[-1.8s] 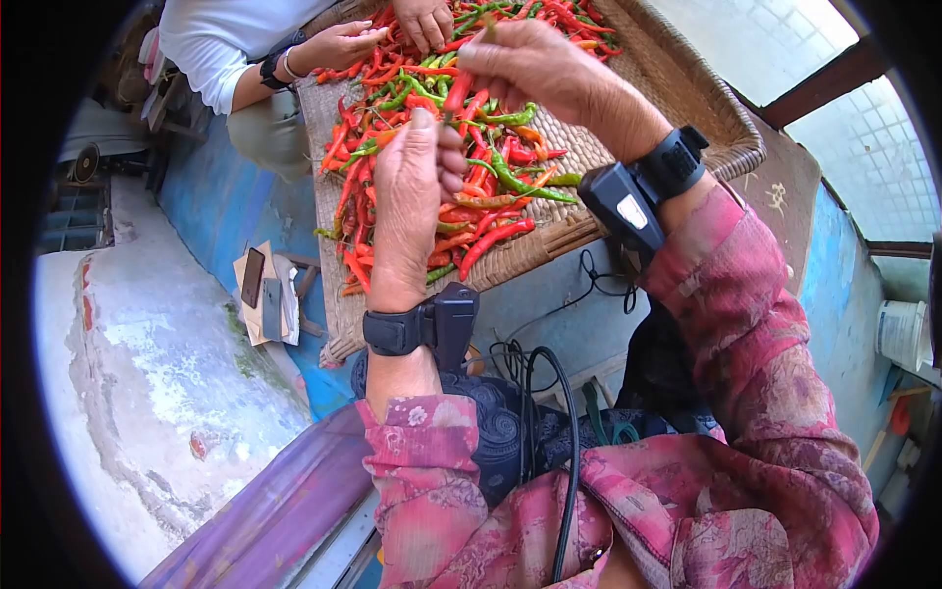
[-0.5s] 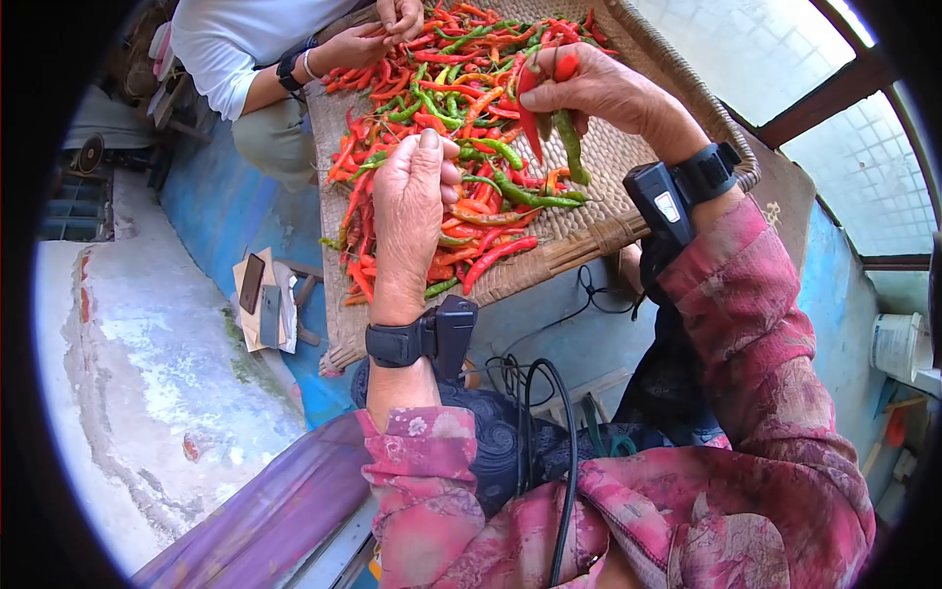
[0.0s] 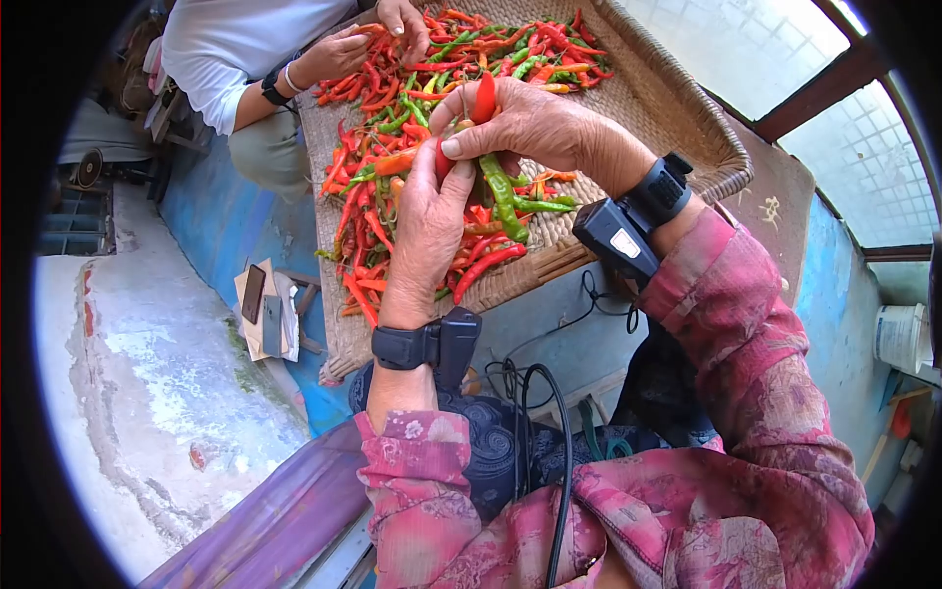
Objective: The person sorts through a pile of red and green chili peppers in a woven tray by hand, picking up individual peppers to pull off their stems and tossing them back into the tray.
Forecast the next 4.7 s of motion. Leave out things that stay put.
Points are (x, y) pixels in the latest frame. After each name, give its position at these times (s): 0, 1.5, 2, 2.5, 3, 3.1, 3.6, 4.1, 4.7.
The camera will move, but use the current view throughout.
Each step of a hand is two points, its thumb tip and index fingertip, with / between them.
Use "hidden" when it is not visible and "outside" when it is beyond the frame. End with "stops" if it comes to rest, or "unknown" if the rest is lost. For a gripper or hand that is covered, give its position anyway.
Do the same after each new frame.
long red chili pepper: (484, 99) (454, 92) (457, 114) hidden hidden hidden hidden hidden hidden
tapered red chili pepper: (443, 159) hidden hidden hidden hidden hidden hidden hidden (415, 202)
wrinkled green chili pepper: (500, 191) (447, 210) (438, 207) (434, 195) (423, 185) (428, 185) (416, 192) (436, 93) (498, 40)
olive green chili pepper: hidden (387, 163) (370, 167) (362, 168) (349, 171) (355, 172) (336, 178) (383, 168) (369, 176)
left hand: (468, 146)/(468, 131) (434, 145)/(428, 142) (410, 147)/(407, 146) (406, 153)/(399, 140) (378, 146)/(375, 145) (390, 145)/(383, 144) (358, 147)/(368, 155) (410, 143)/(432, 140) (384, 149)/(403, 146)
right hand: (442, 151)/(443, 146) (424, 115)/(429, 136) (464, 71)/(475, 92) (428, 178)/(447, 169) (471, 63)/(488, 13) (439, 129)/(449, 106) (459, 207)/(465, 191) (427, 102)/(434, 119) (482, 27)/(476, 29)

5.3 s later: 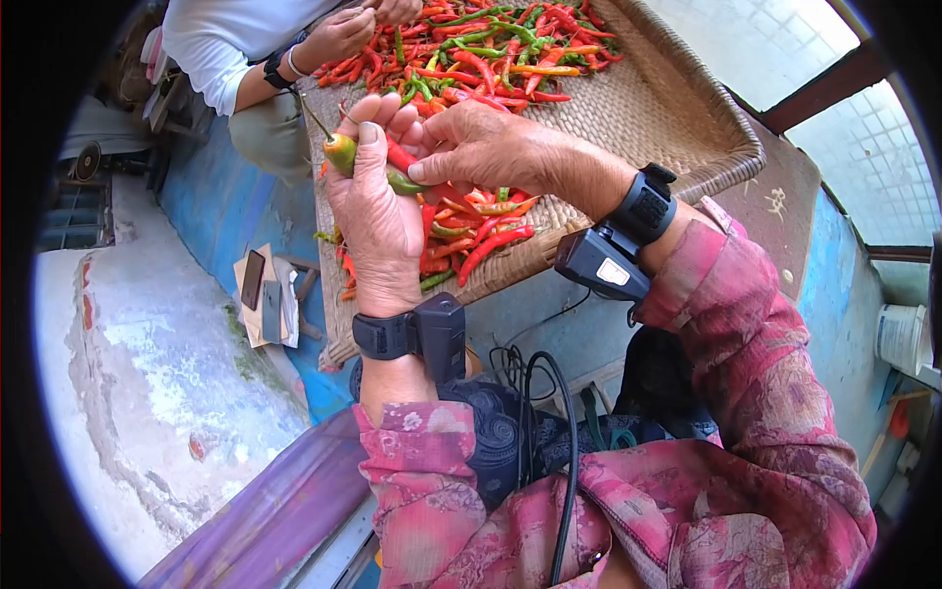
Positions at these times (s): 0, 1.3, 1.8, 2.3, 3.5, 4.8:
olive green chili pepper: (361, 163) (337, 152) (403, 155) (389, 152) (478, 62) (478, 62)
left hand: (364, 121)/(376, 99) (358, 119)/(369, 118) (376, 121)/(374, 99) (345, 129)/(362, 116) (448, 199)/(434, 175) (374, 136)/(363, 127)
right hand: (401, 177)/(414, 179) (442, 192)/(462, 190) (412, 131)/(431, 127) (419, 168)/(433, 152) (445, 129)/(442, 110) (460, 92)/(450, 78)

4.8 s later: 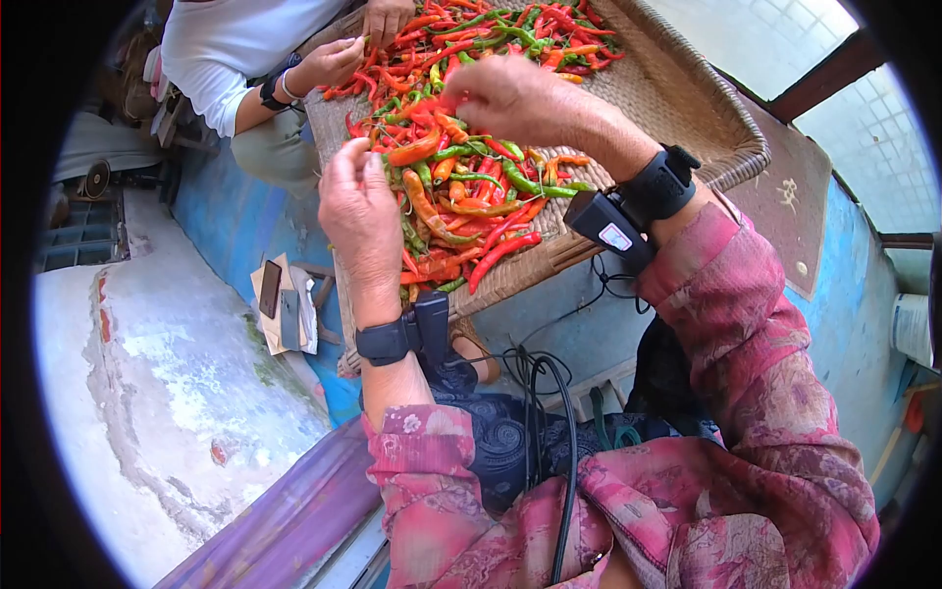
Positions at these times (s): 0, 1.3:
orange chili pepper: (414, 149) (361, 174)
right hand: (457, 104)/(447, 91) (379, 151)/(420, 184)

